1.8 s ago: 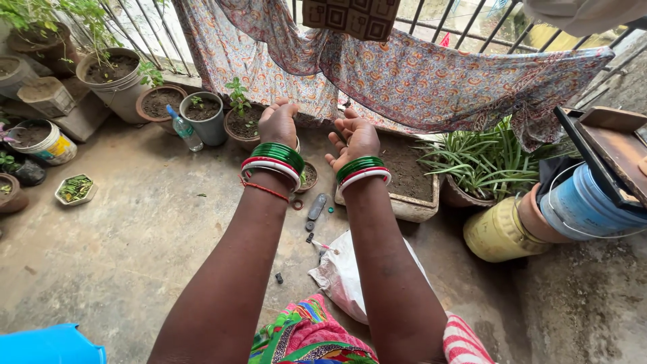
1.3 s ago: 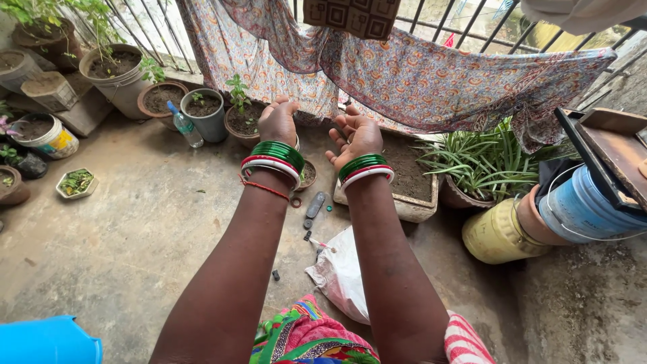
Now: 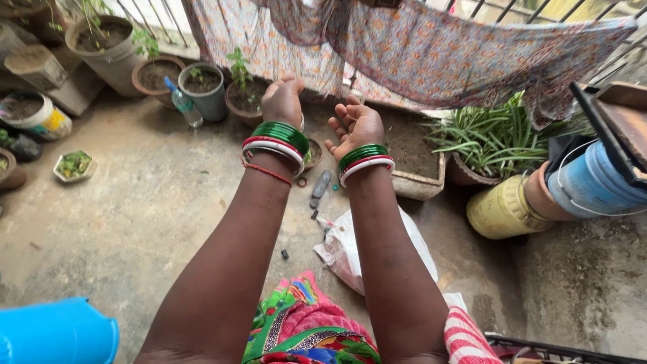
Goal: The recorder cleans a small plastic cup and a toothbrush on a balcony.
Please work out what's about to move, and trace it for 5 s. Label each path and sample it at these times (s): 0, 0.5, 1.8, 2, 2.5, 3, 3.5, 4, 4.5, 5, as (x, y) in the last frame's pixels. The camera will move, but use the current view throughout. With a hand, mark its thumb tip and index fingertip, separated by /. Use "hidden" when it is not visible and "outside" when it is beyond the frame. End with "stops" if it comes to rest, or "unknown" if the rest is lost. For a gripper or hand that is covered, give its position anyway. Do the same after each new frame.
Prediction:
left hand: (298, 80)/(296, 74) (287, 126)/(284, 122) (285, 204)/(287, 204) (286, 211)/(288, 211) (290, 227)/(291, 225) (281, 243)/(280, 243) (280, 253)/(277, 253) (280, 257)/(278, 255) (279, 252)/(276, 251) (277, 236)/(277, 236)
right hand: (349, 107)/(348, 96) (323, 140)/(323, 132) (309, 202)/(309, 200) (311, 208)/(310, 207) (301, 222)/(300, 221) (289, 239)/(289, 237) (286, 253)/(287, 250) (283, 258)/(283, 255) (280, 254)/(279, 254) (277, 240)/(276, 240)

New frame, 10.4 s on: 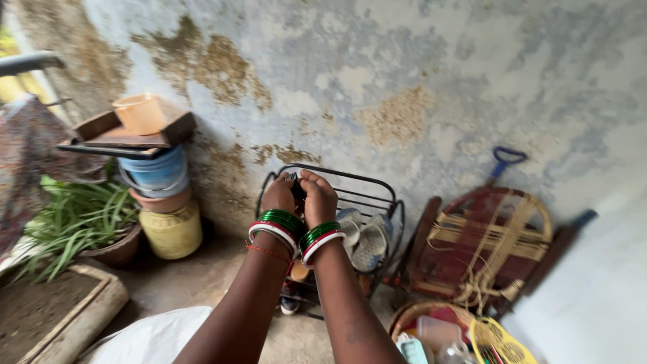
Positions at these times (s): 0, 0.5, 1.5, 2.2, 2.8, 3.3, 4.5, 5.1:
small black plastic clip: (297, 187) (368, 196) (410, 208) (447, 221) (497, 238) (558, 270) (592, 266) (575, 255)
left hand: (290, 180)/(289, 170) (362, 182)/(364, 177) (410, 194)/(416, 202) (449, 208)/(452, 216) (498, 224)/(505, 230) (560, 254)/(564, 263) (589, 258)/(602, 264) (571, 250)/(584, 250)
right hand: (305, 183)/(301, 173) (377, 189)/(375, 180) (418, 205)/(420, 196) (457, 217)/(460, 207) (511, 233)/(510, 223) (574, 265)/(577, 258) (602, 264)/(611, 262) (584, 251)/(593, 251)

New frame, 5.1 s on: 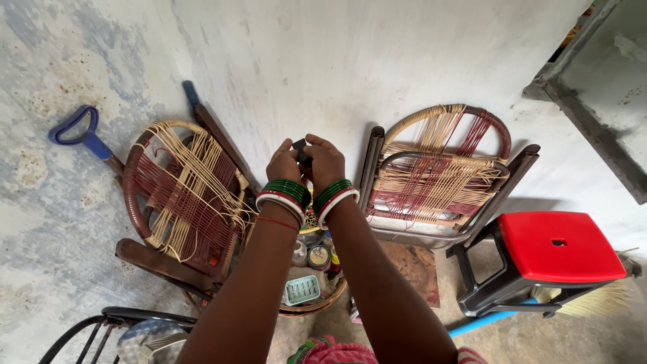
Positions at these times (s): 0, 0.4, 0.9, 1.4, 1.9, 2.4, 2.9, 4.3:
small black plastic clip: (302, 153) (303, 147) (317, 124) (318, 124) (324, 110) (320, 105) (317, 109) (290, 135)
left hand: (294, 152)/(290, 138) (292, 146)/(292, 133) (307, 121)/(302, 112) (311, 124)/(305, 117) (315, 108)/(312, 101) (310, 102)/(310, 95) (307, 104)/(312, 98) (281, 132)/(285, 128)
right hand: (309, 147)/(305, 137) (310, 142)/(306, 132) (326, 114)/(321, 107) (324, 120)/(319, 114) (330, 106)/(324, 100) (325, 99)/(322, 93) (321, 104)/(318, 97) (296, 128)/(294, 124)

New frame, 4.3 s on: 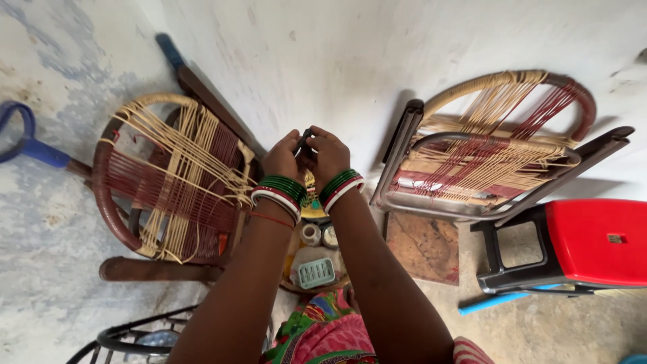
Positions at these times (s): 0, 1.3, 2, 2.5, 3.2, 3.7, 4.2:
small black plastic clip: (304, 144) (324, 204) (329, 193) (328, 193) (327, 196) (324, 198) hidden
left hand: (291, 139)/(297, 130) (314, 206)/(317, 201) (323, 194)/(326, 190) (324, 191)/(328, 189) (324, 197)/(327, 195) (323, 202)/(324, 197) (320, 201)/(321, 198)
right hand: (312, 139)/(309, 128) (329, 202)/(329, 196) (334, 193)/(332, 186) (332, 193)/(330, 187) (327, 196)/(327, 192) (323, 199)/(324, 194) (323, 199)/(325, 195)

